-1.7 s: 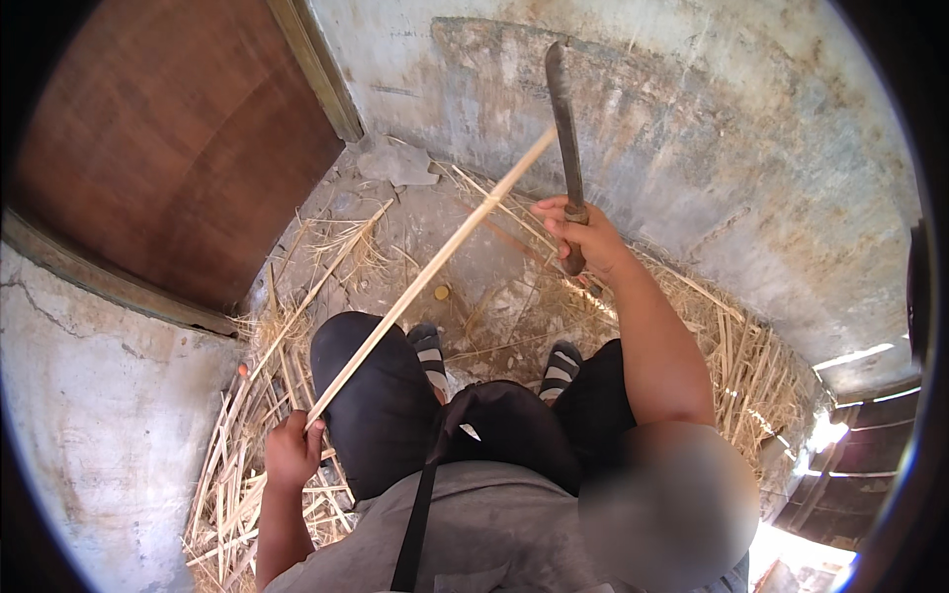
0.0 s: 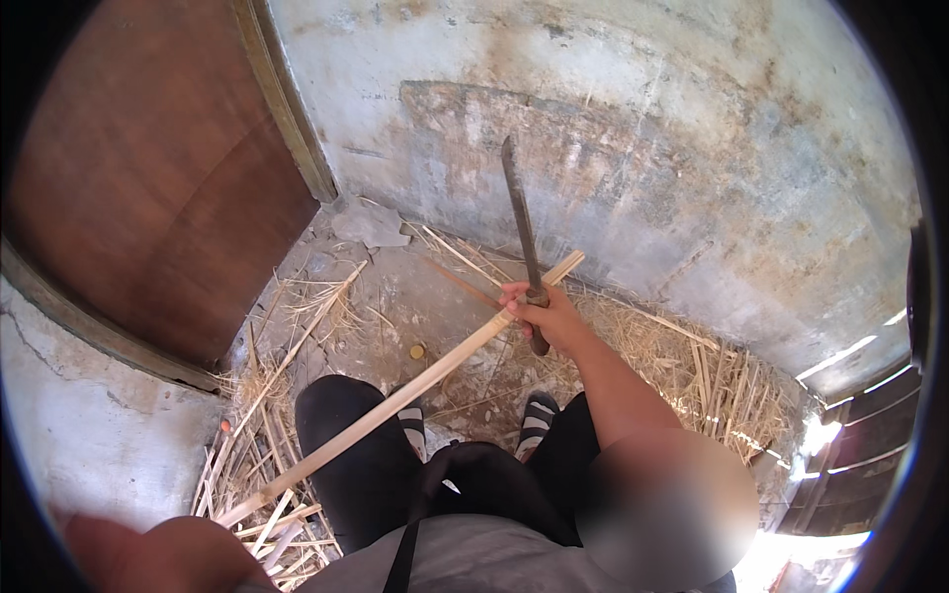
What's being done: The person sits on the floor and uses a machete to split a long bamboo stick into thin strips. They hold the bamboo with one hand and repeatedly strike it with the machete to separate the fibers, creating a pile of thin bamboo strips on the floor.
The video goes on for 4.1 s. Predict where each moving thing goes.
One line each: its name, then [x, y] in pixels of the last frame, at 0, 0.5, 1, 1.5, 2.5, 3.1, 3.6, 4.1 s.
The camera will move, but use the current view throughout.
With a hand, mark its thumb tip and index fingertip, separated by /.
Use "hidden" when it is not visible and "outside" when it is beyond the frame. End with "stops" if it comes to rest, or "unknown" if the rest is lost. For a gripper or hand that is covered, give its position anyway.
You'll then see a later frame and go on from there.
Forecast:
long pale bamboo strip: [423, 382] [411, 378] [388, 375] [391, 365] [394, 372] [382, 366] [389, 373] [395, 377]
machete with dark steel blade: [528, 245] [500, 239] [453, 296] [500, 269] [432, 342] [497, 272] [491, 278] [447, 325]
right hand: [510, 304]/[508, 290] [497, 311]/[502, 287] [502, 328]/[511, 310] [521, 320]/[522, 303] [500, 347]/[506, 331] [516, 314]/[518, 295] [514, 320]/[518, 299] [497, 347]/[498, 325]

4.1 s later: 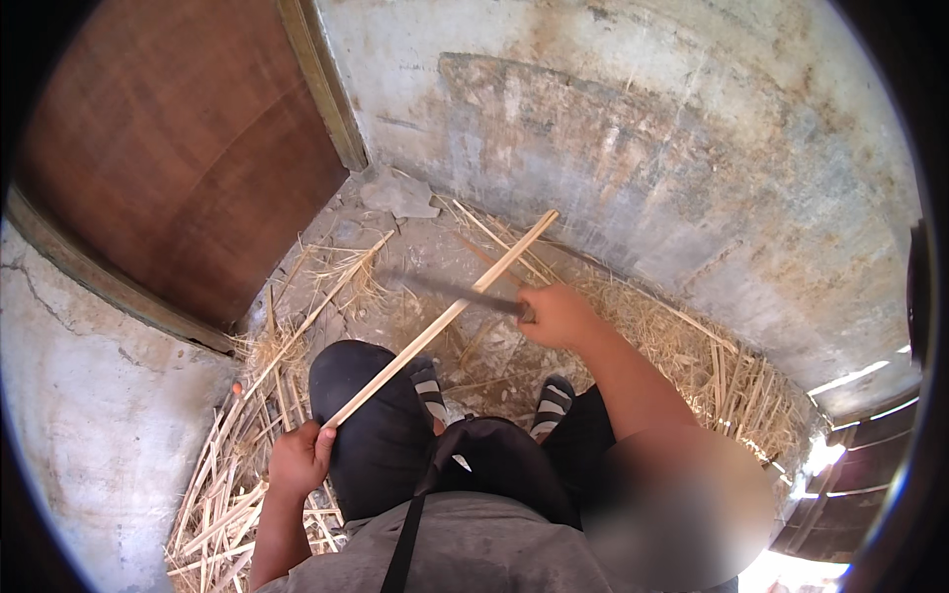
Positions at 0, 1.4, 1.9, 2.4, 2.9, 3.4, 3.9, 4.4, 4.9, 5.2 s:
machete with dark steel blade: [474, 296] [455, 322] [486, 278] [516, 260] [514, 249] [499, 255] [477, 273] [450, 321] [439, 337] [497, 270]
left hand: [334, 429]/[318, 444] [331, 428]/[312, 441] [332, 423]/[313, 440] [328, 420]/[315, 439] [320, 410]/[315, 435] [333, 421]/[315, 437] stops
right hand: [523, 323]/[526, 301] [511, 339]/[512, 314] [524, 318]/[523, 299] [530, 300]/[531, 282] [532, 298]/[538, 286] [530, 300]/[534, 285] [522, 314]/[527, 295] [515, 336]/[513, 309] [505, 346]/[505, 322] [528, 313]/[532, 296]

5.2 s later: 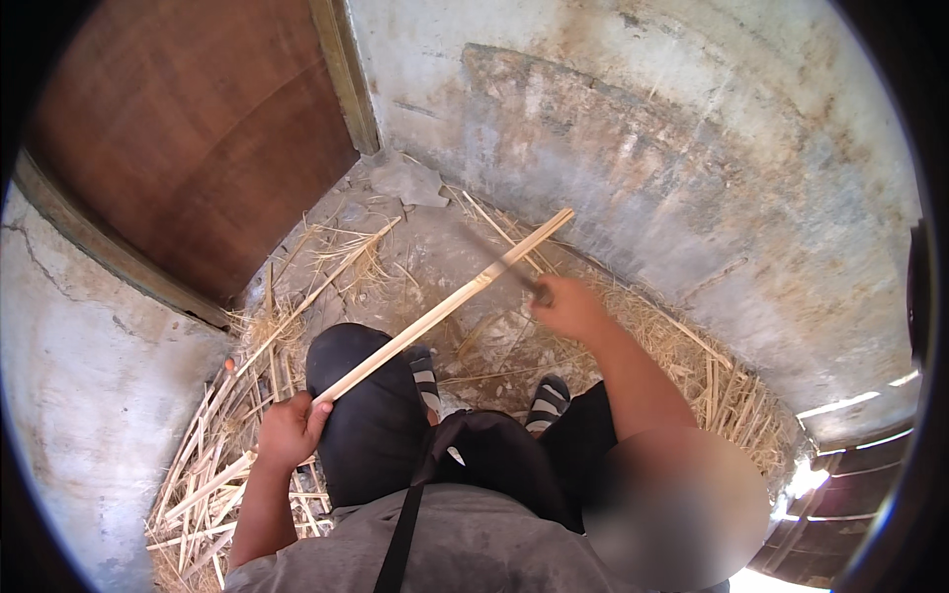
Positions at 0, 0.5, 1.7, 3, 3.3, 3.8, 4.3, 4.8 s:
machete with dark steel blade: [504, 264] [469, 291] [545, 255] [523, 264] [457, 308] [501, 275] [541, 258] [572, 254]
right hand: [532, 310]/[536, 293] [518, 322]/[521, 300] [546, 288]/[553, 270] [532, 305]/[534, 288] [514, 334]/[515, 309] [527, 315]/[529, 295] [543, 296]/[547, 281] [551, 285]/[560, 273]

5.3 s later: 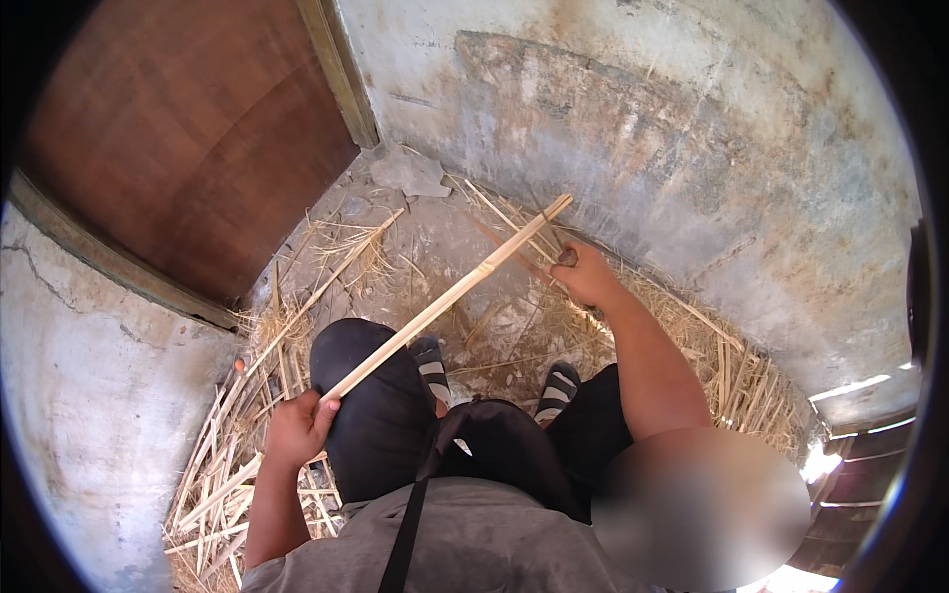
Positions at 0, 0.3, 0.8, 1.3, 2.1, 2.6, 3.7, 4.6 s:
machete with dark steel blade: [555, 237] [472, 284] [503, 251] [555, 241] [457, 291] [450, 302] [558, 247] [515, 248]
left hand: [336, 402]/[315, 417] [335, 404]/[313, 419] [334, 399]/[313, 415] [332, 400]/[313, 416] [331, 398]/[314, 418] [354, 436]/[318, 435] [342, 416]/[314, 424] [338, 410]/[315, 424]
right hand: [545, 272]/[555, 259] [517, 312]/[517, 289] [539, 290]/[539, 273] [553, 271]/[558, 250] [520, 312]/[520, 290] [514, 322]/[514, 300] [551, 283]/[558, 269] [534, 291]/[539, 270]

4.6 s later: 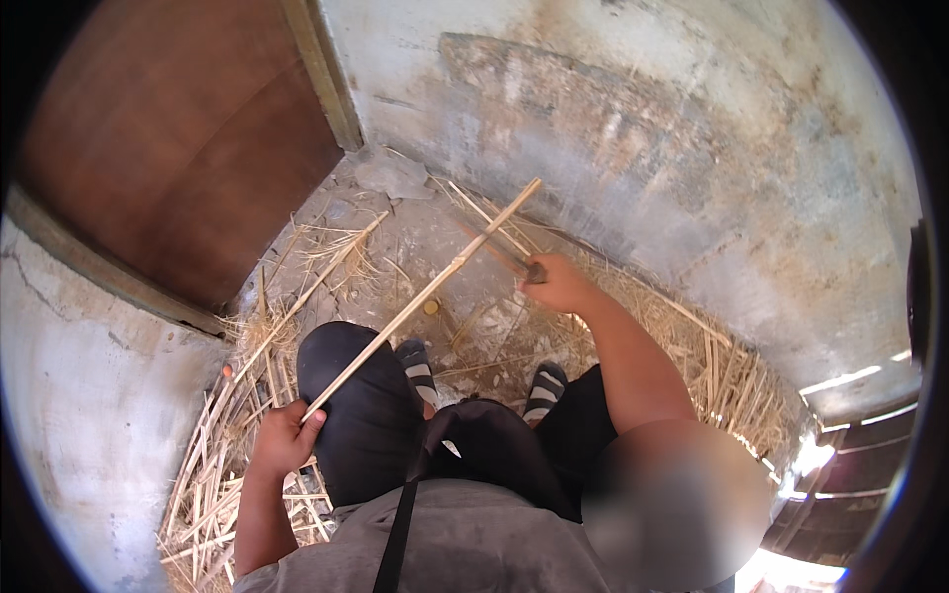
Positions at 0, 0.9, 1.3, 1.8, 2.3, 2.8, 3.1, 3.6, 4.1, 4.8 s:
machete with dark steel blade: [498, 248] [539, 244] [509, 255] [556, 241] [566, 228] [565, 225] [460, 287] [449, 290] [457, 282] [472, 268]
right hand: [518, 290]/[523, 269] [531, 279]/[539, 266] [522, 296]/[527, 277] [545, 276]/[552, 258] [550, 261]/[557, 241] [554, 258]/[557, 241] [521, 303]/[524, 279] [513, 308]/[518, 281] [505, 309]/[508, 288] [517, 306]/[521, 285]

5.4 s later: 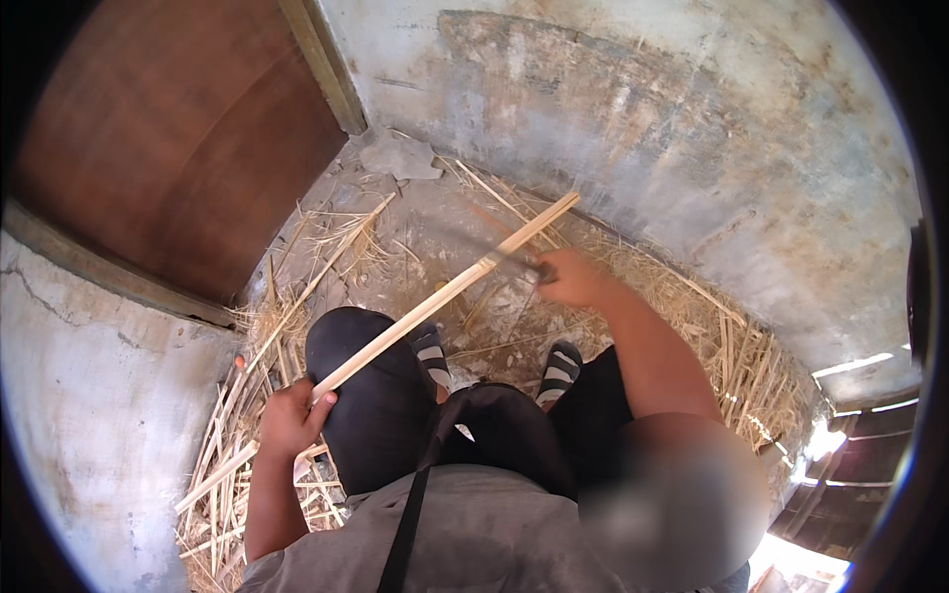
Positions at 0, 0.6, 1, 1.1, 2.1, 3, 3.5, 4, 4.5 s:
long pale bamboo strip: [417, 316] [417, 312] [418, 307] [418, 302] [417, 298] [415, 299] [415, 303] [416, 298] [409, 293]
machete with dark steel blade: [500, 254] [568, 224] [586, 219] [564, 222] [539, 215] [539, 215] [514, 224] [486, 245] [447, 282]
right hand: [536, 293]/[536, 273] [562, 254]/[567, 240] [563, 248]/[571, 235] [561, 252]/[568, 236] [553, 258]/[560, 239] [555, 255]/[561, 241] [548, 268]/[555, 249] [539, 279]/[538, 255] [514, 298]/[514, 273]

